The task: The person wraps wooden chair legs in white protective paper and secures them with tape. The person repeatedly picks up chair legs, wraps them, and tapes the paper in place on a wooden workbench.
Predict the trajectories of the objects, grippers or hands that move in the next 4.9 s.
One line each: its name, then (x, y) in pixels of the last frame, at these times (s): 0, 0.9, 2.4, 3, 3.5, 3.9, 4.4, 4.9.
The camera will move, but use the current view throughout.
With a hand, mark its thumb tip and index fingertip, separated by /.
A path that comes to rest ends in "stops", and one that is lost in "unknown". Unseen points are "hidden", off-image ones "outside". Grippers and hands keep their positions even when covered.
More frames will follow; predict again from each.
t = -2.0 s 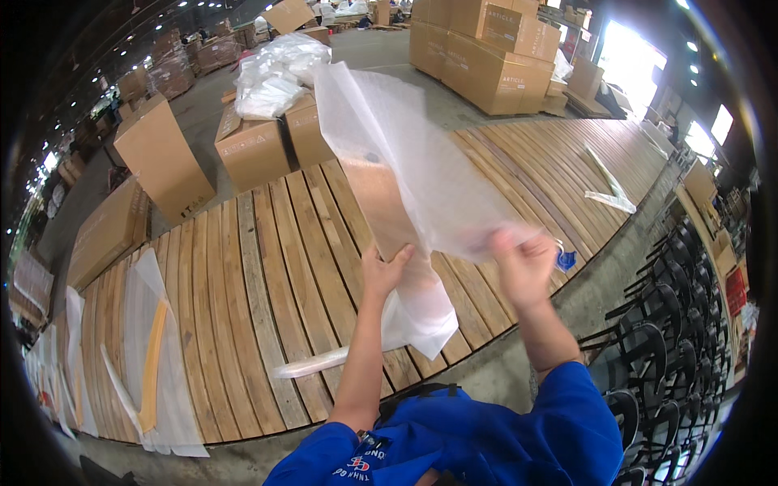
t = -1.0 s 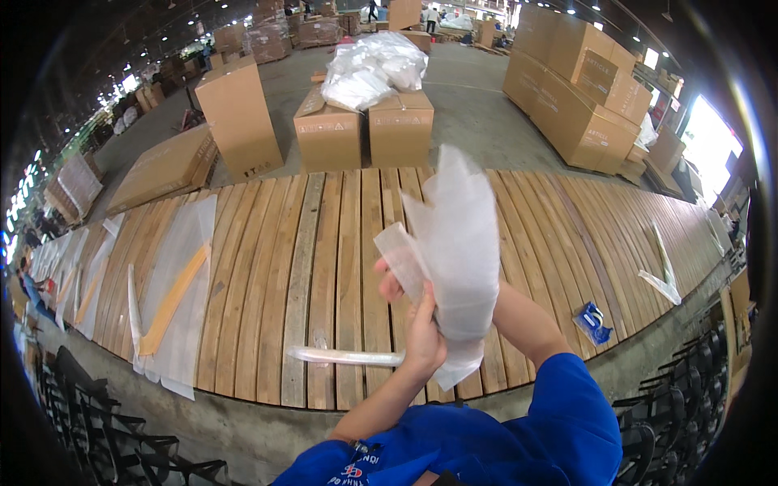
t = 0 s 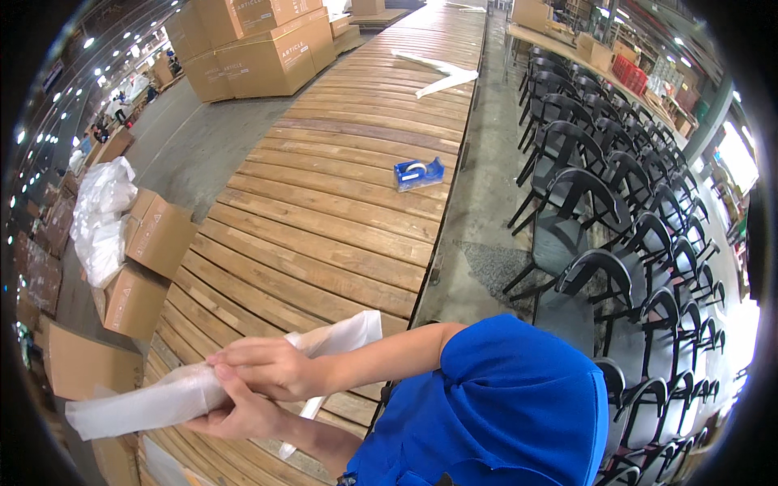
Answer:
V-shaped wooden chair leg in white wrap: (219, 383) (313, 323) (215, 327) (289, 312) (319, 308) (316, 308) (344, 316) (346, 324)
left hand: (210, 366)/(172, 385) (174, 354)/(165, 358) (202, 325)/(168, 340) (244, 326)/(216, 312) (326, 343)/(323, 341) (319, 341)/(316, 347) (334, 334)/(331, 338) (337, 336)/(336, 339)
right hand: (244, 388)/(223, 371) (432, 159)/(434, 158) (202, 291)/(221, 299) (331, 301)/(313, 281) (322, 314)/(316, 300) (292, 292)/(296, 286) (318, 287)/(328, 285) (343, 313)/(340, 308)

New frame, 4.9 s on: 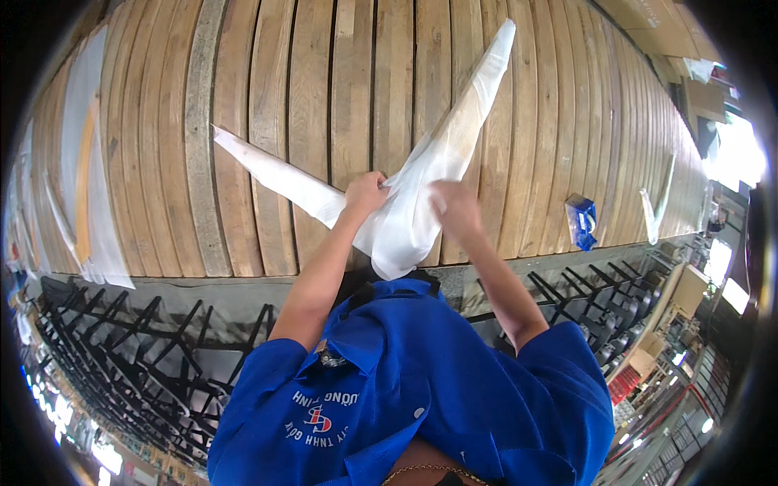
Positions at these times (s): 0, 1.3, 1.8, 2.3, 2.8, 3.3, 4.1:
V-shaped wooden chair leg in white wrap: (413, 200) (388, 221) (392, 221) (392, 227) (401, 208) (413, 210) (392, 207)
left hand: (389, 188)/(383, 184) (350, 228)/(336, 215) (348, 233)/(340, 232) (368, 255)/(362, 254) (390, 193)/(390, 188) (413, 204)/(411, 195) (388, 219)/(369, 205)
right hand: (430, 200)/(433, 189) (416, 221)/(395, 194) (433, 206)/(404, 196) (441, 208)/(412, 196) (420, 228)/(396, 202) (419, 220)/(412, 202) (495, 244)/(494, 237)

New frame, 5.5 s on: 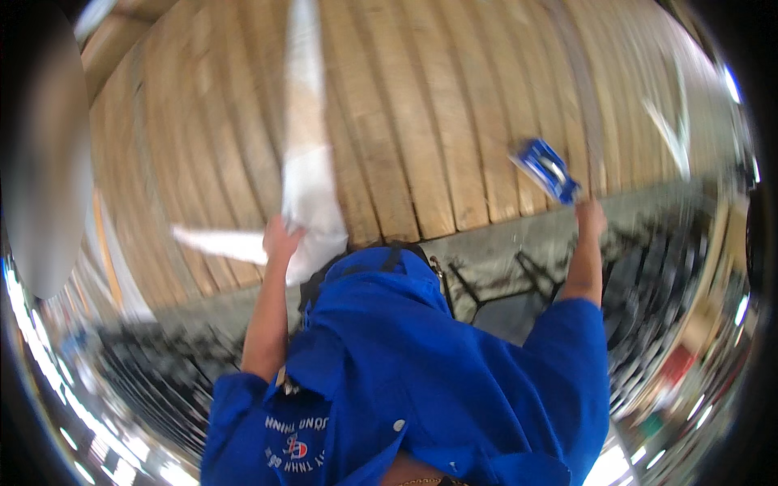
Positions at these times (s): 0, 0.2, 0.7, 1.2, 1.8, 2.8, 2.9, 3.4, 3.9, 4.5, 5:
V-shaped wooden chair leg in white wrap: (310, 213) (316, 211) (317, 214) (317, 225) (329, 220) (313, 226) (313, 231) (342, 276) (554, 421) (684, 364) (721, 290)
left hand: (304, 230)/(282, 218) (307, 228)/(286, 218) (307, 233)/(294, 223) (309, 237)/(297, 222) (319, 226)/(309, 207) (250, 215)/(242, 233) (250, 216)/(241, 232) (226, 243)/(204, 245) (519, 440)/(527, 399) (698, 337)/(721, 281) (726, 268)/(732, 230)
right hand: (578, 205)/(584, 209) (562, 232)/(569, 233) (348, 217)/(358, 219) (305, 206)/(321, 201) (331, 225)/(359, 229) (299, 191)/(344, 175) (301, 190)/(346, 176) (357, 232)/(422, 223) (544, 427)/(560, 422) (639, 406)/(639, 410) (699, 333)/(699, 341)

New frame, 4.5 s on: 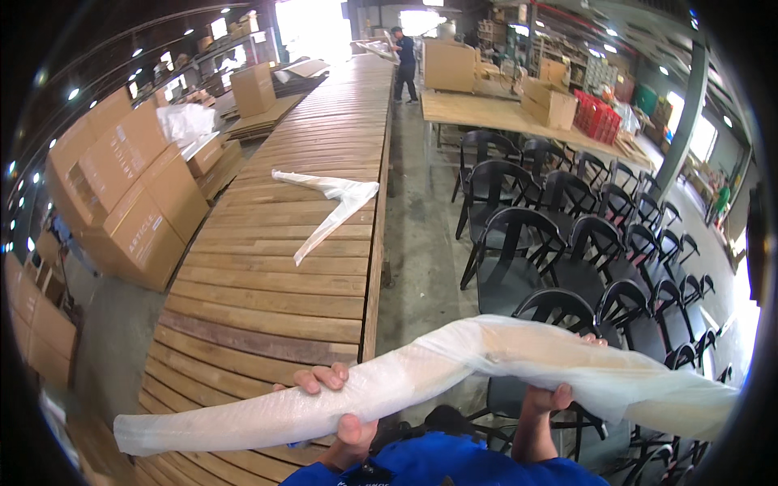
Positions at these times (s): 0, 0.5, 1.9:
V-shaped wooden chair leg in white wrap: (480, 344) (431, 177) (350, 197)
left hand: (346, 424)/(275, 380) (369, 217)/(328, 208) (333, 222)/(331, 229)
right hand: (568, 387)/(601, 338) (504, 197)/(524, 175) (336, 192)/(334, 177)

